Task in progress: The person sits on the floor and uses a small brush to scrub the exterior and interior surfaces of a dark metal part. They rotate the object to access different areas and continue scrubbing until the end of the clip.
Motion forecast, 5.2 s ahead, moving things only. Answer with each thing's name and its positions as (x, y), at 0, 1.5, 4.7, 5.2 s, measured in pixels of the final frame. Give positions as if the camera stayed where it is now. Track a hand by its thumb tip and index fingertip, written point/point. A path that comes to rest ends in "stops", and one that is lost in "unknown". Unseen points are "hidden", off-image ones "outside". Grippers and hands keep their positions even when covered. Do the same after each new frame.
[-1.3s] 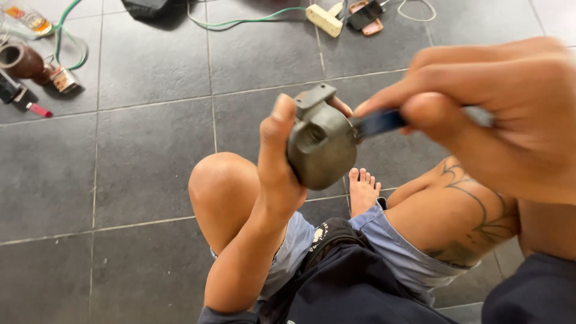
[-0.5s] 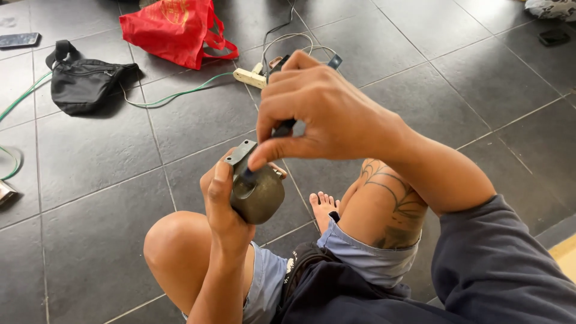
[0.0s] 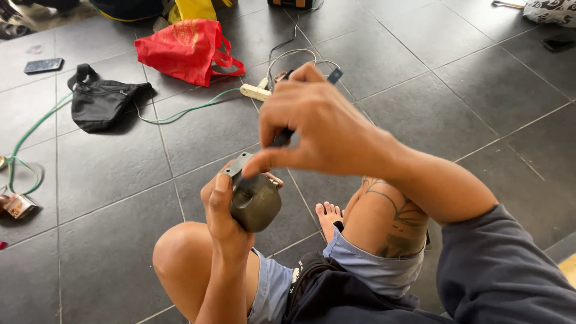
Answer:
small dark blue brush: (284, 136) (270, 116) hidden hidden
left hand: (223, 177)/(265, 177) (221, 181)/(260, 171) (245, 184)/(263, 183) (249, 192)/(268, 184)
right hand: (248, 177)/(273, 147) (241, 149)/(264, 130) unknown

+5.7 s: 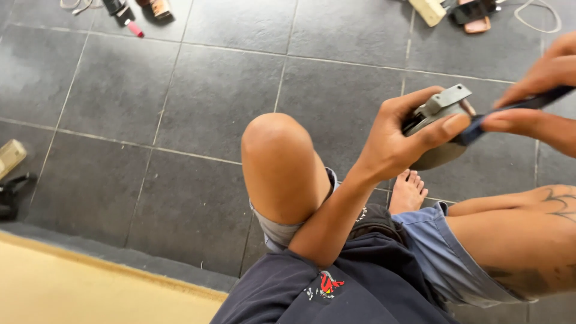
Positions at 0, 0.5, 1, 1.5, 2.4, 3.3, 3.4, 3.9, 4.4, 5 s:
dark rounded metal part: (439, 128) (444, 128) (448, 131) (429, 116) (425, 85) (417, 111) (419, 113) (424, 116) (432, 122) (410, 116)
small dark blue brush: (531, 103) (548, 75) outside (533, 101) (522, 85) (520, 104) (521, 96) (527, 100) (538, 79) (529, 74)
left hand: (459, 119)/(458, 120) (439, 95)/(467, 110) (432, 101)/(469, 116) (405, 77)/(454, 97) (418, 79)/(421, 72) (405, 74)/(419, 89) (408, 76)/(422, 89) (415, 80)/(412, 87) (429, 81)/(426, 92) (383, 79)/(401, 90)
right hand: (486, 105)/(502, 96) (472, 103)/(507, 92) (497, 61)/(544, 57) (464, 119)/(501, 105) (461, 95)/(487, 84) (461, 128)/(480, 114) (461, 120)/(480, 105) (461, 136)/(485, 119) (470, 102)/(503, 93) (462, 102)/(491, 89)

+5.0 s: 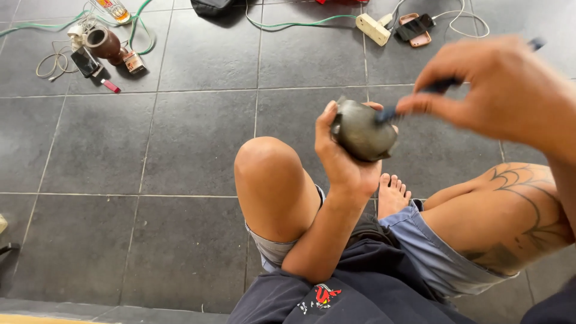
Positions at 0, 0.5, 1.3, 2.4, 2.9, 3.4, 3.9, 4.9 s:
dark rounded metal part: (363, 131) (341, 131) (332, 125) (336, 132) (333, 139) (331, 140) (340, 149) (350, 177)
small dark blue brush: (447, 84) (426, 107) (414, 108) (430, 93) (421, 97) (417, 104) (439, 132) (430, 164)
left hand: (333, 103)/(351, 110) (310, 107)/(326, 112) (290, 115)/(319, 105) (303, 107)/(330, 112) (305, 120)/(342, 104) (300, 121)/(336, 112) (304, 147)/(342, 106) (342, 209)/(345, 139)
right hand: (401, 113)/(423, 99) (390, 139)/(405, 120) (372, 133)/(400, 112) (378, 131)/(401, 110) (379, 136)/(398, 112) (382, 134)/(400, 107) (391, 153)/(412, 121) (393, 165)/(403, 158)

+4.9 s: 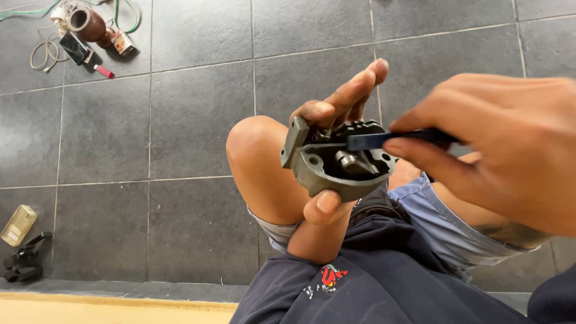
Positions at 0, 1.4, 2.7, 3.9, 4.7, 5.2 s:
dark rounded metal part: (338, 160) (336, 154) (327, 163) (407, 116) (389, 102) (380, 107)
small dark blue brush: (436, 136) (470, 118) (458, 137) (490, 29) (487, 59) (460, 79)
left hand: (332, 196)/(329, 116) (321, 185)/(321, 107) (302, 196)/(312, 117) (368, 76)/(423, 76) (371, 72)/(421, 62) (368, 76)/(393, 64)
right hand: (392, 140)/(405, 130) (406, 134)/(414, 125) (400, 132)/(405, 128) (432, 59)/(440, 48) (424, 72)/(424, 64) (412, 104)/(419, 89)

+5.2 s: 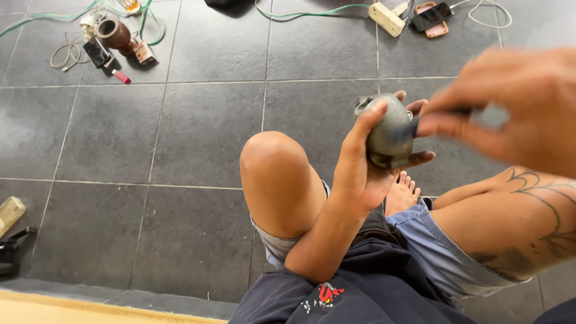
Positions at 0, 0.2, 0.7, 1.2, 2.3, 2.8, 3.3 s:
dark rounded metal part: (389, 131) (390, 132) (382, 132) (396, 134) (390, 106) (391, 108) (404, 114)
small dark blue brush: (461, 113) (483, 68) (453, 105) (470, 98) (464, 88) (467, 96) (517, 52)
left hand: (381, 103)/(402, 96) (389, 109)/(409, 100) (358, 95)/(415, 91) (381, 94)/(430, 113) (374, 64)/(402, 82) (371, 66)/(420, 77) (440, 142)/(413, 89)
right hand: (418, 130)/(425, 118) (436, 95)/(442, 79) (413, 111)/(424, 99) (423, 114)/(437, 102) (420, 111)/(433, 92) (421, 121)/(431, 98) (472, 76)/(486, 51)

